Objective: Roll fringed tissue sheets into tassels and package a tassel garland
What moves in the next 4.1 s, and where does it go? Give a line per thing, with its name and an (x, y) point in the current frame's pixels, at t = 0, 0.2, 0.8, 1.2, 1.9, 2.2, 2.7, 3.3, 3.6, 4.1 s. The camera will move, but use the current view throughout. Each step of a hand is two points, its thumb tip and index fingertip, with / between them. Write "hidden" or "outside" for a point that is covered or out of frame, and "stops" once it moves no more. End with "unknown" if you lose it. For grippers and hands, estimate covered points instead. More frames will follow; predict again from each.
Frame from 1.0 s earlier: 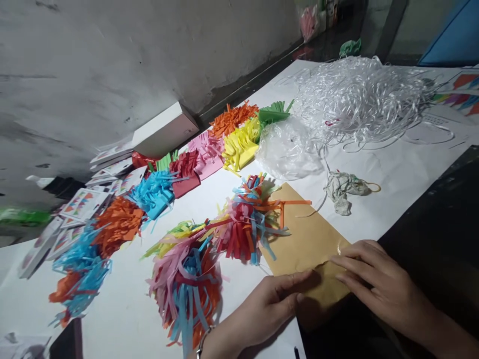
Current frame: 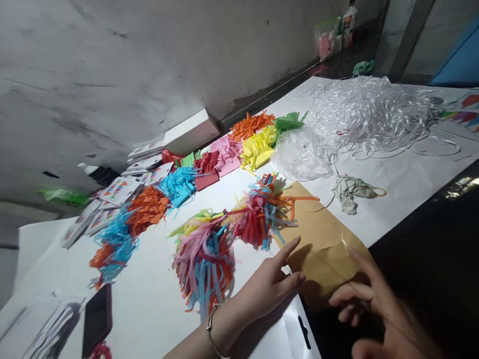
white printed garland box: (288, 334) outside outside outside (233, 357) (230, 358) outside outside outside (237, 358)
clear round sticker: (344, 240) (327, 250) (272, 282) (222, 312) (235, 305) hidden hidden hidden hidden hidden
left hand: (305, 277)/(298, 240) (291, 289)/(282, 250) (175, 319)/(192, 307) (201, 297)/(213, 295) (211, 289)/(220, 291) (210, 288)/(219, 292) (217, 293)/(225, 296) (219, 297)/(228, 301) (221, 303)/(229, 307) (216, 301)/(226, 305)
right hand: (342, 333)/(349, 256) (316, 356)/(311, 280) (221, 357)/outside (231, 304)/(231, 317) (259, 329)/(241, 330) (250, 343)/(238, 348) (244, 308)/(239, 322) (237, 297)/(239, 269) (235, 297)/(239, 292) (255, 292)/(237, 277)

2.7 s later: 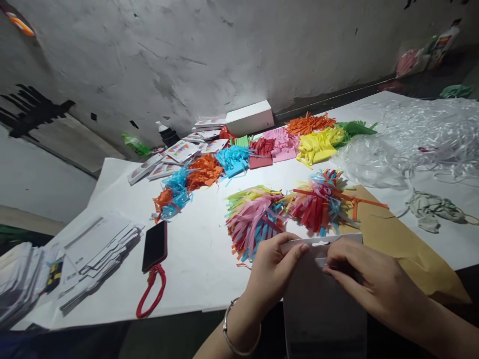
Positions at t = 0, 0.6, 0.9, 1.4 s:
left hand: (307, 244)/(306, 251) (311, 247)/(310, 256) (314, 252)/(312, 261) (312, 248)/(308, 259)
right hand: (332, 264)/(332, 273) (327, 253)/(331, 231) (326, 252)/(323, 251) (335, 258)/(322, 239)

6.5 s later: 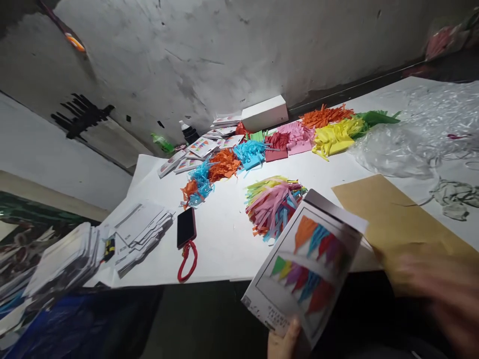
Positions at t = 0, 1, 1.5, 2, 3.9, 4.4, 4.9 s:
white printed garland box: hidden (338, 258) (317, 281) (321, 273) (323, 271) (322, 265) (336, 264)
multicolored tassel garland, mostly red: hidden (322, 211) (308, 271) hidden hidden hidden hidden

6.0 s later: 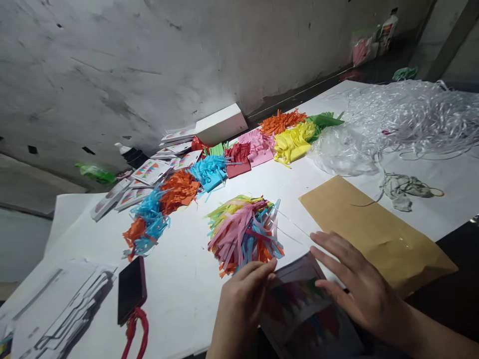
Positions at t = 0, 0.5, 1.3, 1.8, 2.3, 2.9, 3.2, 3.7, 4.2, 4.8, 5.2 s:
tan sticker backing sheet: (370, 231) (370, 231) (370, 231) (360, 239) (360, 235) (345, 226) (347, 225) (354, 227) (356, 230) stops
white printed garland box: (307, 311) (289, 285) (335, 290) (366, 293) (360, 288) (353, 299) (354, 300) (297, 288) (292, 293) stops
left hand: (271, 276)/(280, 265) (261, 256)/(265, 249) unknown
right hand: (324, 281)/(308, 259) (288, 338)/(276, 299) (450, 256)/(463, 234) (407, 288)/(396, 264) (401, 271)/(394, 252) (387, 264)/(379, 260) (390, 259)/(377, 254) (383, 259)/(379, 261) (379, 264)/(383, 274) (384, 257)/(380, 268) (387, 258)/(375, 264)

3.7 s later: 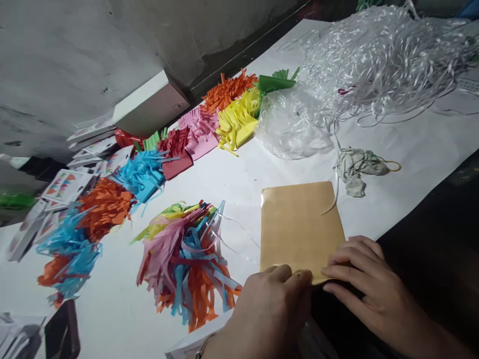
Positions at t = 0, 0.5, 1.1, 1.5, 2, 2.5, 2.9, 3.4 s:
tan sticker backing sheet: (301, 234) (301, 241) (301, 242) (301, 243) (301, 241) (288, 233) (279, 244) (279, 244)
white printed garland box: (225, 339) (213, 353) (213, 351) (213, 352) (212, 353) (281, 339) outside outside
clear round sticker: hidden hidden hidden hidden hidden (349, 233) (303, 204) outside
left hand: (300, 288)/(309, 288) (298, 296)/(306, 303) (303, 297)/(305, 307) (302, 297)/(305, 309) (305, 297)/(306, 308) (283, 273)/(291, 268) (200, 279)/(214, 274) outside/(203, 329)
right hand: (329, 273)/(325, 278) (323, 283)/(326, 298) (327, 277)/(322, 294) (331, 279)/(317, 289) (339, 285)/(319, 295) (337, 276)/(339, 265) (305, 249)/(300, 224) outside

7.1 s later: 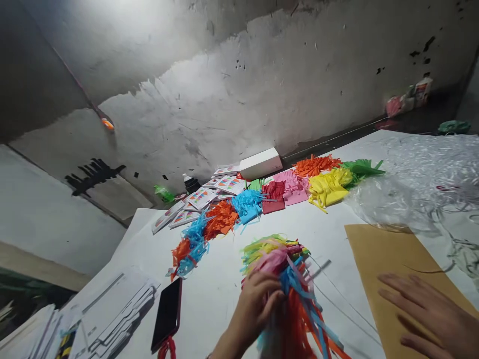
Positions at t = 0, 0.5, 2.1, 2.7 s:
left hand: (284, 291)/(286, 288) (303, 275)/(290, 232) outside outside

